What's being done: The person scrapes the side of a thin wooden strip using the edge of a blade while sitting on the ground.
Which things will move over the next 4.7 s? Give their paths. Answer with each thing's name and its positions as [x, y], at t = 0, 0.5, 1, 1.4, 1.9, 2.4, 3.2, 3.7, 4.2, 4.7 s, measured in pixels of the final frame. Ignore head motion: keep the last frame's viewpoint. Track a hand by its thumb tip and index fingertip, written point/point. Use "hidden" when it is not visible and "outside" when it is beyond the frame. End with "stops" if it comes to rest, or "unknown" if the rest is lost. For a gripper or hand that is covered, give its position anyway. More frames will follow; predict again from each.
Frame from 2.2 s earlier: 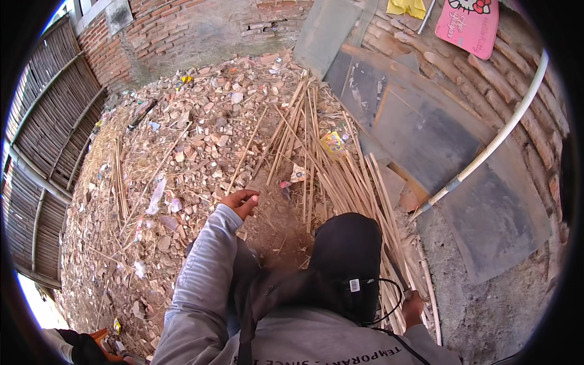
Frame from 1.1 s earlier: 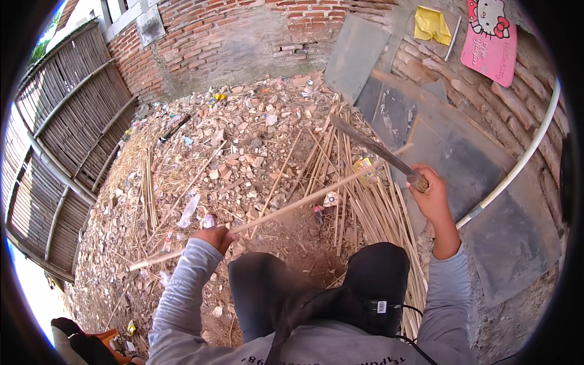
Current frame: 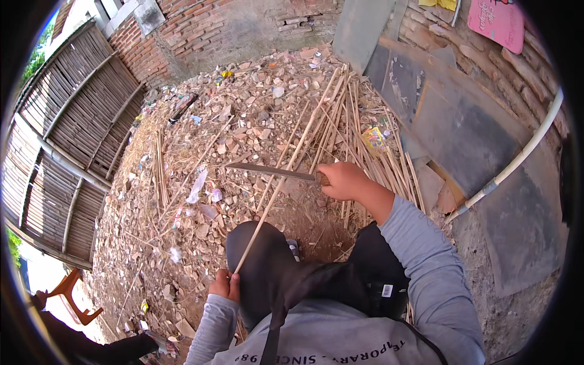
machete with wooden handle: [278, 172] [290, 160] [292, 163] [300, 149] [302, 151] [302, 151] [319, 150] [321, 150] [317, 163] [311, 173]
long thin bamboo strip: [272, 203] [279, 208] [284, 201] [282, 196] [287, 204] [290, 199] [281, 200] [278, 201] [284, 209] [285, 209]
right hand: [325, 189]/[320, 176] [328, 179]/[328, 171] [333, 180]/[334, 171] [334, 178]/[336, 167] [336, 177]/[339, 168] [340, 177]/[341, 167] [333, 176]/[336, 168] [336, 180]/[338, 170] [337, 180]/[339, 171] [335, 195]/[333, 180]

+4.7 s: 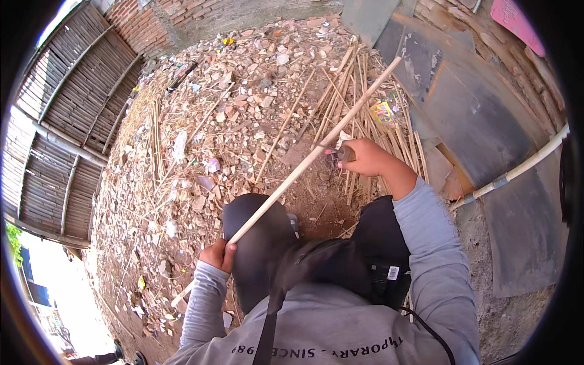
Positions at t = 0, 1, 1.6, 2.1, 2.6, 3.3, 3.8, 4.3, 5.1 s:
machete with wooden handle: [317, 145] [329, 124] [325, 123] [311, 126] [311, 126] [352, 109] [348, 108] [348, 108] [338, 125]
long thin bamboo strip: [287, 182] [279, 191] [273, 191] [276, 198] [281, 190] [281, 190] [273, 186] [275, 188] [274, 198]
left hand: [234, 244]/[226, 250] [225, 255]/[219, 264] [220, 253]/[216, 264] [223, 254]/[215, 264] [224, 254]/[216, 263] [223, 252]/[216, 262] [221, 251]/[218, 262] [219, 255]/[213, 265] [213, 263]/[205, 273]
right hand: [342, 171]/[340, 153] [349, 153]/[351, 142] [349, 151]/[352, 140] [351, 156]/[352, 142] [351, 148]/[354, 137] [362, 139]/[366, 133] [358, 142]/[362, 134] [363, 137]/[367, 127] [354, 150]/[357, 141]

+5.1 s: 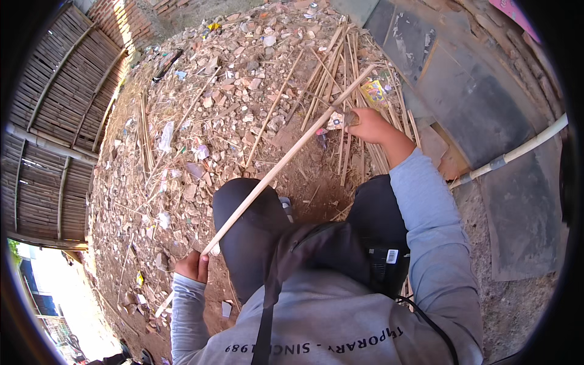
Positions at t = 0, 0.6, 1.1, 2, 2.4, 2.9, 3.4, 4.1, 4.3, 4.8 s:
machete with wooden handle: [328, 104] [339, 98] [315, 94] [301, 91] [349, 62] [283, 102] [292, 105] [320, 104] [296, 118] [289, 121]
long thin bamboo strip: [265, 182] [266, 181] [266, 181] [271, 176] [274, 175] [267, 185] [263, 183] [264, 187] stops
left hand: [206, 254]/[199, 265] [206, 253]/[198, 262] [207, 254]/[198, 262] [211, 253]/[204, 257] [209, 257]/[203, 258] [228, 245]/[220, 251] [227, 243]/[221, 252] [226, 241]/[219, 247] stops
right hand: [347, 130]/[349, 120] [354, 121]/[356, 113] [351, 125]/[354, 118] [328, 136]/[333, 128] [340, 109]/[338, 108] [324, 133]/[321, 114] [332, 134]/[332, 119] [339, 131]/[340, 119] [338, 136]/[339, 125] [341, 140]/[341, 129]

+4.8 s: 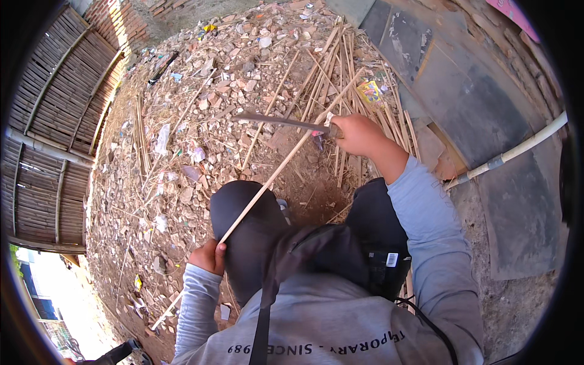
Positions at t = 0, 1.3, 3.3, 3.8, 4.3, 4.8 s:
machete with wooden handle: [287, 122] [289, 118] [282, 133] [290, 126] [291, 137] [296, 114]

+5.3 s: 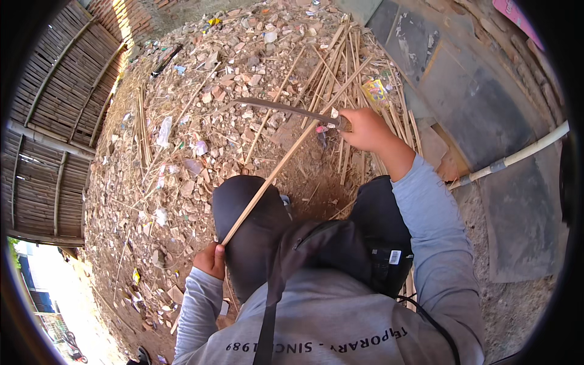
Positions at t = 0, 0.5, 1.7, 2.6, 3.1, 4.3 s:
machete with wooden handle: [294, 110] [286, 130] [296, 111] [282, 124] [278, 144] [285, 113]
long thin bamboo strip: [266, 185] [260, 191] [255, 189] [254, 183] [260, 191] [255, 183]

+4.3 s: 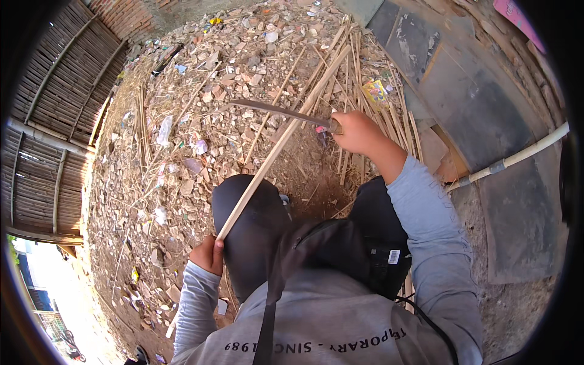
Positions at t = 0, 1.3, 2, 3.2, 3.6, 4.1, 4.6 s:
machete with wooden handle: [287, 112] [284, 120] [322, 103] [282, 140] [288, 125] [288, 119] [289, 118]
long thin bamboo strip: [255, 182] [258, 183] [260, 190] stops
left hand: [220, 239]/[215, 246] [225, 247]/[226, 257] [229, 248]/[227, 259] [235, 252]/[225, 259] [236, 253]/[226, 259] [234, 249]/[226, 257] [234, 248]/[224, 258]
right hand: [335, 136]/[334, 122] [336, 138]/[332, 123] [343, 131]/[343, 124] [337, 151]/[332, 141] [340, 145]/[331, 133] [336, 140]/[330, 127] [336, 138]/[334, 130]

